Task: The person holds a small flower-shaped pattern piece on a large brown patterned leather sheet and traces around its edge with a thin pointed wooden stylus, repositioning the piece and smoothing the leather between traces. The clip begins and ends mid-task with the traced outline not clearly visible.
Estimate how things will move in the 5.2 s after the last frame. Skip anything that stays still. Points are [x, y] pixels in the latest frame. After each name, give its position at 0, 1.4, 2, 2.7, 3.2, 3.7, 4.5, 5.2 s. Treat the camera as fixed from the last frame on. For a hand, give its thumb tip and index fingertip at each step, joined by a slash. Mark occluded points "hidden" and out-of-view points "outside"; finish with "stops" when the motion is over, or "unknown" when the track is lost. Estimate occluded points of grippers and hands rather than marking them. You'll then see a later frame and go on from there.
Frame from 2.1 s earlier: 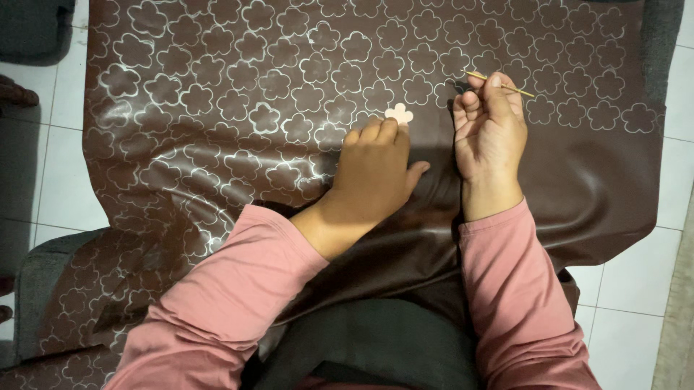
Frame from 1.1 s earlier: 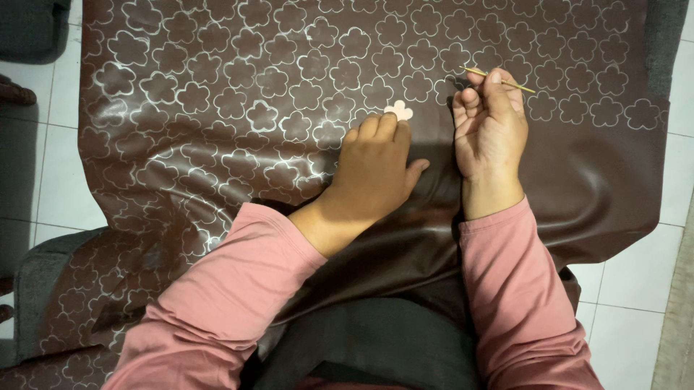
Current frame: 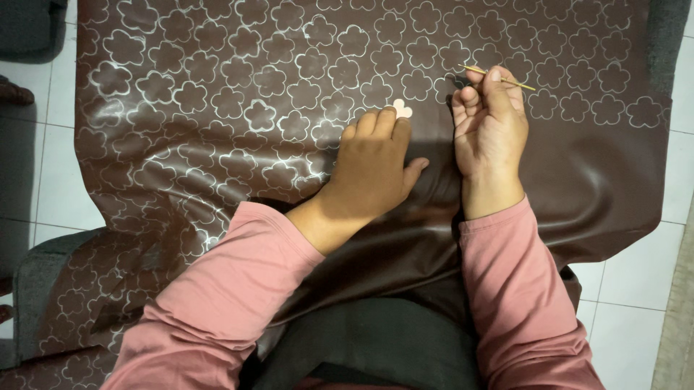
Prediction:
left hand: [424, 166]/[405, 130] [424, 167]/[406, 126] [425, 167]/[406, 120] [424, 167]/[401, 109] [442, 183]/[404, 118] stops

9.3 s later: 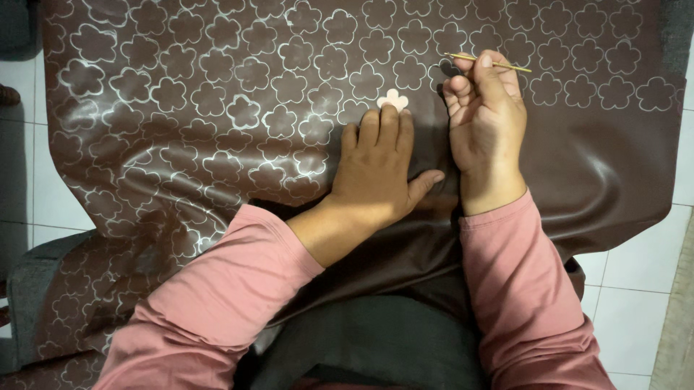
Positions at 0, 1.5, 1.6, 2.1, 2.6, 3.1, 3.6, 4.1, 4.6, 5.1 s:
thin pointed stylus: [490, 63] [489, 63] [489, 63] [489, 63] [492, 62] [469, 64] [423, 94] [421, 98] [464, 78] [529, 63]
left hand: [439, 177]/[404, 110] [438, 178]/[402, 112] [438, 178]/[402, 111] [438, 176]/[405, 107] [361, 110]/[374, 78] [389, 117]/[384, 100] [387, 117]/[374, 72] [385, 120]/[378, 74] [393, 134]/[385, 121] [437, 179]/[398, 113]
right hand: [490, 58]/[484, 56] [491, 59]/[484, 57] [490, 60]/[484, 57] [491, 60]/[485, 55] [493, 57]/[488, 54] [457, 66]/[456, 56] [405, 110]/[410, 91] [398, 116]/[406, 97] [451, 75]/[451, 71] [534, 53]/[510, 49]

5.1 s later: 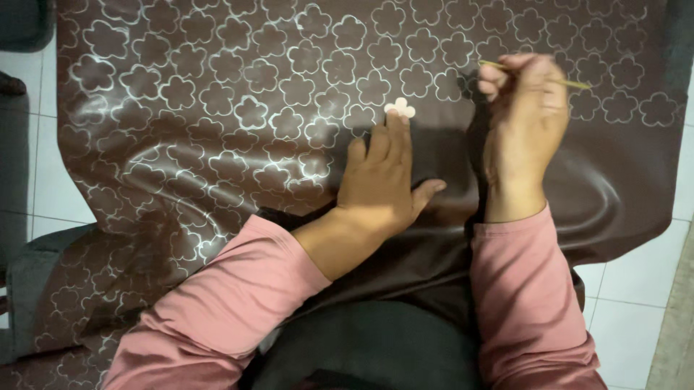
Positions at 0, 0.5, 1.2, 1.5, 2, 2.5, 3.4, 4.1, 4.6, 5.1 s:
thin pointed stylus: [534, 74] [465, 79] [480, 72] [445, 85] [437, 89] [435, 91] [431, 87] [438, 91] [441, 89] [443, 87]
left hand: [438, 185]/[401, 118] [445, 185]/[403, 120] [445, 185]/[407, 115] [447, 187]/[408, 114] [447, 189]/[411, 115] [447, 189]/[413, 113] [441, 187]/[408, 113] [440, 190]/[412, 111] [397, 113]/[401, 113] [395, 113]/[397, 114]
right hand: [539, 64]/[515, 59] [451, 81]/[448, 72] [461, 75]/[465, 62] [434, 87]/[435, 80] [425, 94]/[424, 90] [423, 95]/[421, 92] [422, 91]/[423, 85] [431, 94]/[431, 89] stops

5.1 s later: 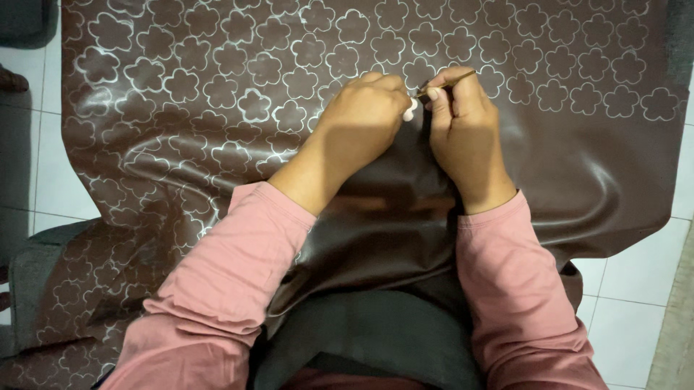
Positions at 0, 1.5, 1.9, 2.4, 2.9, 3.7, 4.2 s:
thin pointed stylus: [445, 85] [442, 95] [438, 98] [430, 103] [433, 100] [430, 103] [432, 92]
left hand: [397, 110]/[399, 112] [395, 111]/[410, 110] [395, 112]/[409, 113] [397, 109]/[410, 105] [398, 105]/[414, 92] [400, 102]/[412, 92] [397, 106]/[414, 72]
right hand: [436, 87]/[437, 83] [432, 100]/[434, 96] [428, 107]/[430, 104] [421, 108]/[421, 104] [421, 106]/[422, 102] [417, 104]/[417, 102] [417, 98]/[417, 93]

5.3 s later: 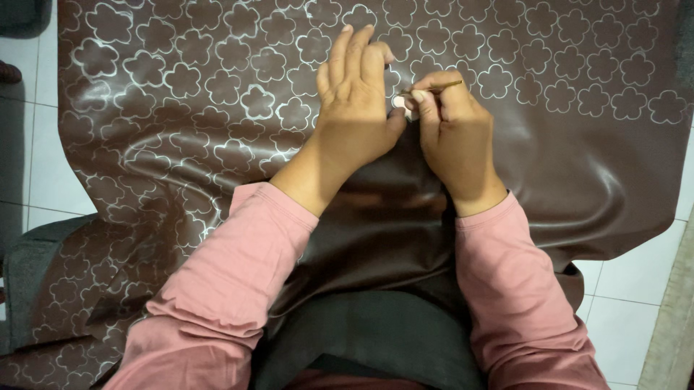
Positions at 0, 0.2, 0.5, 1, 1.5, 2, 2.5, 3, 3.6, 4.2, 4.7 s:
small pale flower-shaped pattern piece: [403, 105] [404, 105] [408, 102] [406, 104] [413, 94] [413, 94] [426, 87] [435, 96] [429, 106] [436, 110] [436, 111]
thin pointed stylus: [434, 87] [436, 87] [477, 69] [507, 61] [489, 47] [452, 50] [448, 71] [452, 77] [443, 87] [461, 90] [463, 90]
left hand: [399, 109]/[387, 54] [403, 107]/[386, 54] [399, 113]/[389, 69] [400, 122]/[396, 91] [346, 83]/[343, 40] [401, 195]/[398, 122] [407, 182]/[400, 108] [435, 171]/[407, 120] [438, 182]/[417, 125] [453, 199]/[432, 135] [452, 197]/[432, 135]
right hand: [421, 88]/[422, 85] [423, 87]/[426, 86] [459, 69]/[463, 66] [504, 57]/[503, 55] [483, 46]/[482, 38] [442, 59]/[442, 48] [421, 92]/[439, 73] [425, 100]/[447, 81] [419, 114]/[439, 95] [437, 118]/[455, 99] [443, 108]/[455, 98]

